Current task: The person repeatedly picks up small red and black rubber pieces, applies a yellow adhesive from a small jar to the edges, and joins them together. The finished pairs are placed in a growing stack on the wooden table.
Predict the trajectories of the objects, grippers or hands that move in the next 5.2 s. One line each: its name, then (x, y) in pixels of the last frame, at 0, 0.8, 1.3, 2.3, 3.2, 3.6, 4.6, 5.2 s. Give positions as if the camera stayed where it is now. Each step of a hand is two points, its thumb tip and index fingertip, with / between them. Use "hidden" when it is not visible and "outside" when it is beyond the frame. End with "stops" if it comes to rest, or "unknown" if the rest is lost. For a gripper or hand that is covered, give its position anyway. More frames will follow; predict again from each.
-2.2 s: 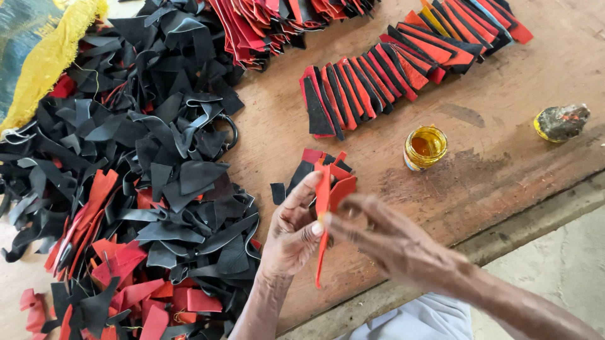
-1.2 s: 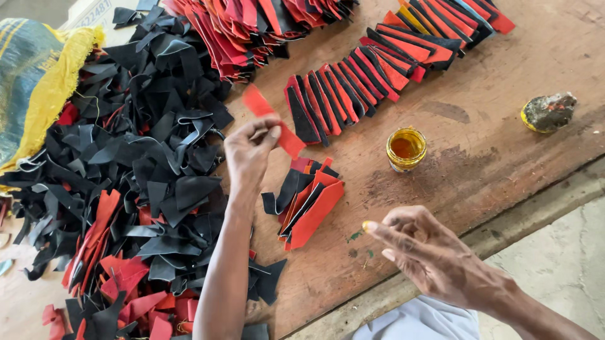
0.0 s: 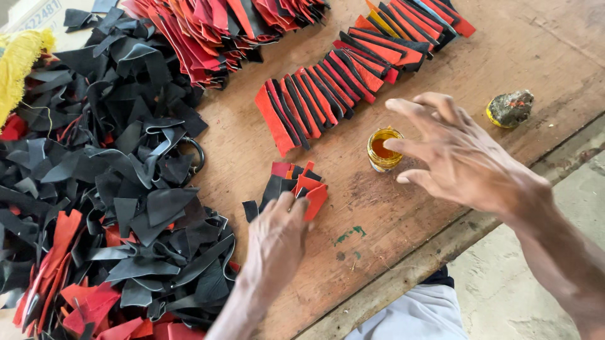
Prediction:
red rubber strip: (314, 202) (300, 220) (305, 231) (289, 219) (306, 239) (288, 219) (260, 124) (276, 122)
left hand: (308, 224)/(304, 203) (304, 217)/(293, 203) (305, 237)/(301, 199) (293, 232)/(283, 189) (306, 256)/(305, 208) (290, 236)/(274, 188) (255, 133)/(253, 119) (275, 129)/(266, 114)
right hand: (401, 184)/(394, 147) (443, 205)/(473, 145) (334, 255)/(321, 178) (337, 270)/(319, 237) (344, 198)/(320, 173) (346, 280)/(312, 278) (418, 228)/(413, 198) (418, 218)/(419, 178)

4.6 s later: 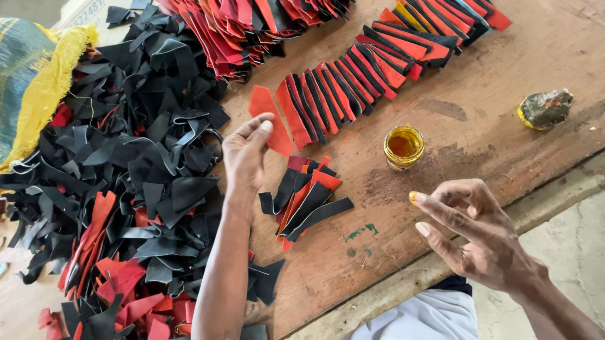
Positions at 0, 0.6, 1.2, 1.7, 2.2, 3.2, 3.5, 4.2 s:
red rubber strip: (271, 121) (288, 119) (283, 122) stops
black rubber strip: (320, 217) (320, 217) (320, 217) (318, 221) (281, 212) (287, 227) (271, 218) (271, 234)
left hand: (268, 129)/(267, 116) (289, 125)/(280, 110) (308, 157)/(308, 153) (318, 230)/(328, 208) (299, 208)/(296, 187) (306, 234)/(304, 189) (299, 228)/(292, 180) (305, 248)/(304, 187)
right hand: (424, 231)/(419, 200) (425, 220)/(425, 180) (410, 223)/(409, 176) (405, 188)/(400, 155) (433, 177)/(453, 137) (336, 261)/(314, 202) (340, 270)/(310, 246) (351, 227)/(317, 213)

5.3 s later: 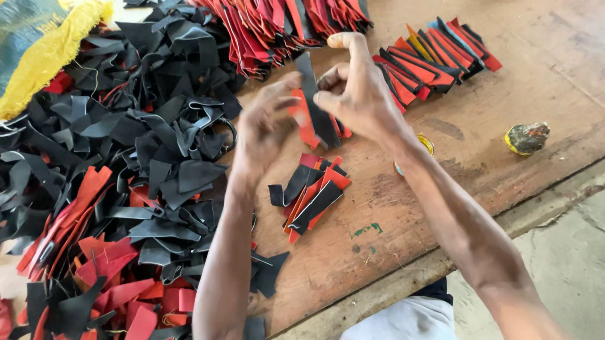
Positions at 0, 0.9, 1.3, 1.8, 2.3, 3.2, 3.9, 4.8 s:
red rubber strip: (304, 119) (313, 114) (307, 115) (297, 116) (292, 120) (262, 130) stops
black rubber strip: (317, 102) (332, 96) (328, 105) (317, 114) (316, 115) (320, 115) (290, 103) (318, 120)
left hand: (298, 119)/(292, 77) (309, 109)/(299, 94) (291, 98)/(298, 96) (290, 102)/(290, 94) (289, 106)/(288, 98) (307, 103)/(300, 92) (273, 90)/(274, 87) (313, 123)/(313, 113)
right hand: (318, 96)/(333, 43) (335, 89)/(344, 43) (329, 96)/(333, 48) (318, 111)/(324, 64) (319, 104)/(321, 64) (338, 92)/(332, 61) (325, 54)/(325, 68) (306, 87)/(284, 66)

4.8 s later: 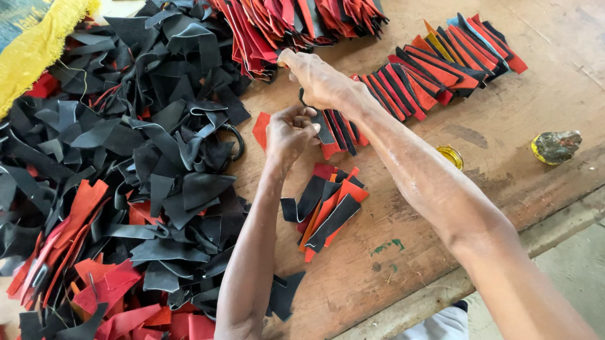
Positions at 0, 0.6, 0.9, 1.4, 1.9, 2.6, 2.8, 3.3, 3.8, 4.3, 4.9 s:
red rubber strip: (262, 132) (262, 132) (262, 132) (283, 141) (318, 104) (321, 114) (322, 107) stops
black rubber strip: (333, 223) (333, 223) (333, 223) (333, 223) (333, 223) (333, 223) (333, 223) (333, 223) (359, 205) (344, 181) (359, 194)
left hand: (316, 126)/(316, 115) (268, 119)/(262, 103) (267, 131)/(251, 116) (274, 141)/(256, 122) (291, 109)/(284, 94) (300, 120)/(301, 99) (298, 116)/(301, 91) (333, 218)/(340, 200) (349, 209)/(361, 199) (347, 190)/(347, 160) (357, 202)/(357, 163)
right hand: (308, 87)/(284, 64) (308, 80)/(286, 54) (300, 90)/(288, 56) (310, 127)/(283, 84) (345, 132)/(317, 86) (361, 143)/(331, 99) (366, 165)/(338, 120) (451, 196)/(434, 155) (449, 190)/(436, 159) (519, 161)/(591, 98) (378, 232)/(378, 152)

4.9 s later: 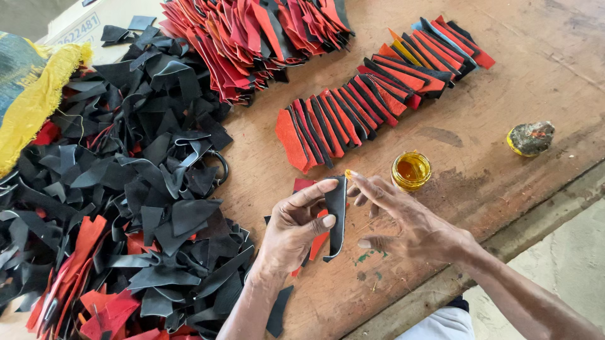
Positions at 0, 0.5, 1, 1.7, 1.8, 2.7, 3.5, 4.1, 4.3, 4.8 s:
black rubber strip: (336, 215) (330, 213) (317, 200) (298, 184) (299, 182) (306, 179) (295, 174) (301, 184) (312, 203) (301, 201)
left hand: (335, 223)/(333, 184) (328, 224)/(326, 179) (323, 237)/(304, 164) (318, 222)/(277, 153) (321, 218)/(291, 162) (323, 215)/(313, 179) (318, 219)/(304, 173) (316, 227)/(305, 178) (318, 252)/(314, 193) (307, 212)/(295, 194)
right hand: (361, 249)/(353, 171) (362, 253)/(343, 199) (353, 248)/(331, 198) (366, 247)/(338, 227) (374, 258)/(345, 241) (453, 221)/(438, 188) (347, 255)/(321, 201) (353, 235)/(326, 209) (341, 199)/(319, 167) (355, 196)/(336, 149)

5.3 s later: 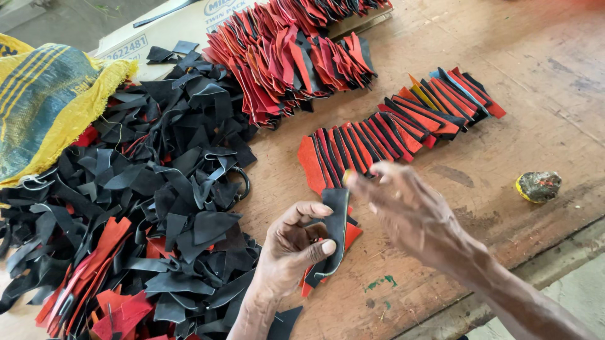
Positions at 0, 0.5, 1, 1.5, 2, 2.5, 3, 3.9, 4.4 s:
black rubber strip: (334, 229) (306, 209) (304, 168) (311, 165) (316, 168) stops
tapered red rubber piece: (350, 236) (350, 236) (350, 236) (350, 236) (350, 236) (350, 236) (344, 256) (337, 248) (340, 251)
small jar of yellow adhesive: (425, 208) (425, 208) (425, 208) (425, 208) (425, 208) (425, 208) (398, 219) (393, 217) (393, 217)
left hand: (331, 247)/(328, 213) (304, 202)/(305, 188) (309, 173)/(305, 150) (315, 173)/(309, 147) (350, 229)/(351, 207) (345, 246)/(341, 224) (345, 260)/(336, 227) (326, 244)/(319, 234) (330, 256)/(331, 225)
right hand: (381, 209)/(353, 179) (375, 271)/(348, 237) (353, 193)/(324, 149) (353, 191)/(323, 147) (413, 231)/(389, 189) (433, 238)/(439, 176) (393, 253)/(399, 180) (427, 255)/(416, 229) (376, 293)/(366, 221)

